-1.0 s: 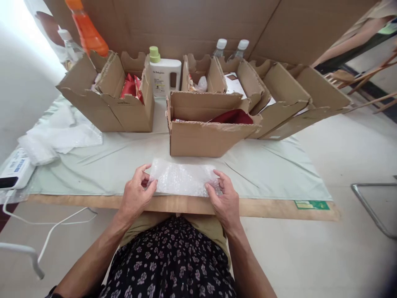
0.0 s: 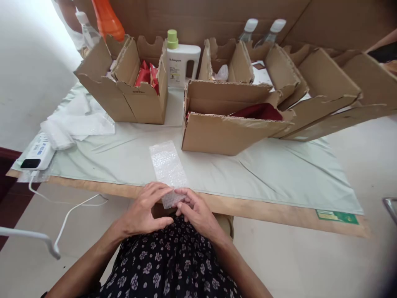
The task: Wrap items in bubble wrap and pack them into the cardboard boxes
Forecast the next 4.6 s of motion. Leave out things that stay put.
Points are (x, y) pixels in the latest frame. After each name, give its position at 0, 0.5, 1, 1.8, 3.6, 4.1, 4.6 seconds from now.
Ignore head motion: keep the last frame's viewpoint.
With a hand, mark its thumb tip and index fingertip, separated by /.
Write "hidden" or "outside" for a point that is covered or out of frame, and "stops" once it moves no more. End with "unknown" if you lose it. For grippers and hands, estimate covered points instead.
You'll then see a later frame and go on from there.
clear bubble wrap sheet: (169, 171) (166, 166) (166, 167) (171, 175) hidden (219, 131) (228, 127)
left hand: (168, 206)/(174, 188) (158, 184)/(161, 173) (161, 191)/(165, 185) (160, 189)/(165, 184) (198, 139)/(210, 135) (201, 139)/(208, 137) (194, 146)/(182, 115)
right hand: (177, 202)/(172, 191) (179, 192)/(169, 186) (178, 185)/(170, 182) (180, 185)/(174, 181) unknown

